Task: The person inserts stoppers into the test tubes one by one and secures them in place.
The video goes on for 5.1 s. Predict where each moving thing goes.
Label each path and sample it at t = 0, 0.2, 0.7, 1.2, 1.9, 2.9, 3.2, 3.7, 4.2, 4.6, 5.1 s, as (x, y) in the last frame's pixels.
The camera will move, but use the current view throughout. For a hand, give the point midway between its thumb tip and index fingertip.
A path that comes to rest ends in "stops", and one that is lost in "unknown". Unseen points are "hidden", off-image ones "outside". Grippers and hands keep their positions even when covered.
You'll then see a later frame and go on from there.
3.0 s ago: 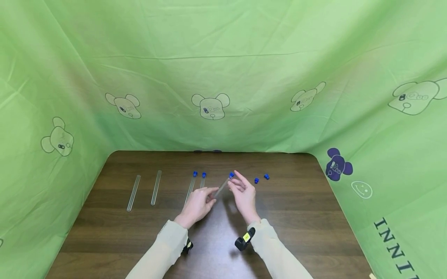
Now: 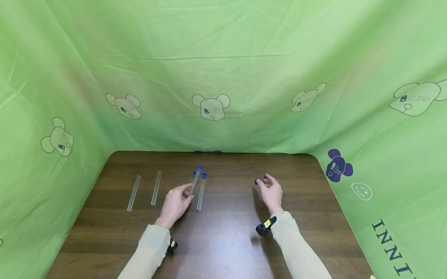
clear test tube with blue stopper: (194, 183) (192, 184) (186, 183) (184, 186) (183, 187) (180, 187) stops
left hand: (204, 190) (202, 190) (196, 190) (194, 192) (194, 192) (192, 191) (192, 191) (191, 190) (182, 185) (172, 189) (168, 190)

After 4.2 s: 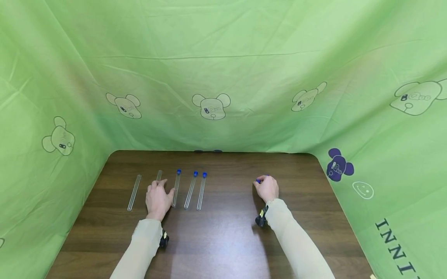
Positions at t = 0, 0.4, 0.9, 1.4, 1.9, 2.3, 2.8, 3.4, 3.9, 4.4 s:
clear test tube: (159, 176) (159, 176) (158, 184) (160, 184) (167, 180) (173, 176) (183, 175) (188, 175) (192, 175) (195, 176)
left hand: (182, 184) (173, 188) (169, 190) (169, 189) (176, 185) (183, 181) (190, 180) (195, 181) (199, 182) (202, 182)

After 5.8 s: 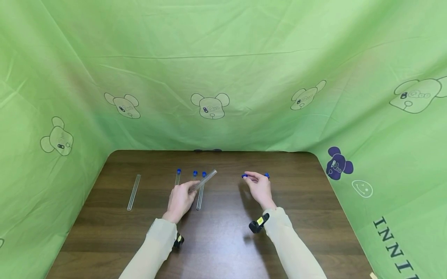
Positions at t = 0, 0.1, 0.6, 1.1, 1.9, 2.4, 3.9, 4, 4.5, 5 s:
clear test tube: (204, 181) (204, 181) (208, 183) (212, 185) (215, 187) stops
small blue stopper: (244, 176) (244, 176) (242, 175) (240, 174) (237, 172) (234, 172) (229, 177) stops
left hand: (210, 186) (210, 187) (216, 190) (219, 191) (221, 193) (222, 193) stops
right hand: (256, 175) (256, 175) (255, 173) (253, 172) (249, 169) (246, 170) (242, 173) (242, 173) (240, 173) (238, 174)

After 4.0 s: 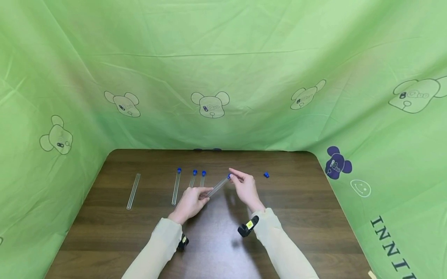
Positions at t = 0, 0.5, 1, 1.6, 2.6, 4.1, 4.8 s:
small blue stopper: (229, 176) (230, 174) (230, 174) (231, 175) (232, 174) (229, 172) (220, 167)

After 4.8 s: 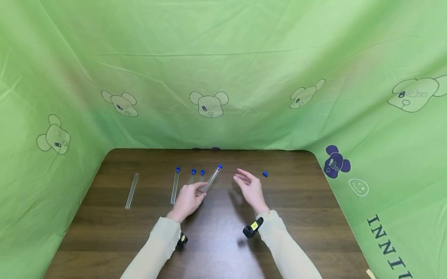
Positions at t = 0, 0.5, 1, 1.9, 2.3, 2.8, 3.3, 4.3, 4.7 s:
clear test tube: (210, 181) (205, 180) (200, 178) (187, 175) (183, 176) (178, 176) (175, 178) (162, 184) (160, 186)
small blue stopper: (219, 167) (214, 165) (209, 164) (193, 158) (189, 159) (184, 160) (181, 161) (167, 168) (164, 171)
left hand: (219, 188) (214, 187) (209, 185) (197, 182) (193, 183) (189, 184) (186, 184) (173, 190) (170, 192)
right hand: (248, 173) (254, 173) (261, 172) (270, 170) (274, 169) (275, 172) (274, 175) stops

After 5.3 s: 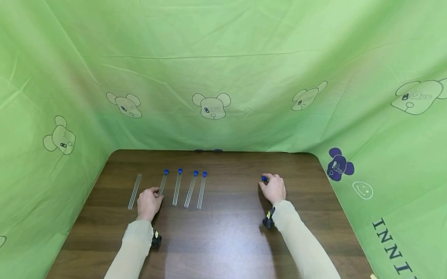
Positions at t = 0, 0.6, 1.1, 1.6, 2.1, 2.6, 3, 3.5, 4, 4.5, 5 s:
clear test tube: (135, 191) (135, 191) (135, 191) (135, 191) (135, 191) (135, 186) (136, 186) (139, 183) (144, 175) (155, 170) (166, 169)
left hand: (172, 192) (173, 191) (171, 188) (160, 186) (153, 189) (149, 191) (147, 191) (152, 190) (157, 181) (169, 176) (178, 175)

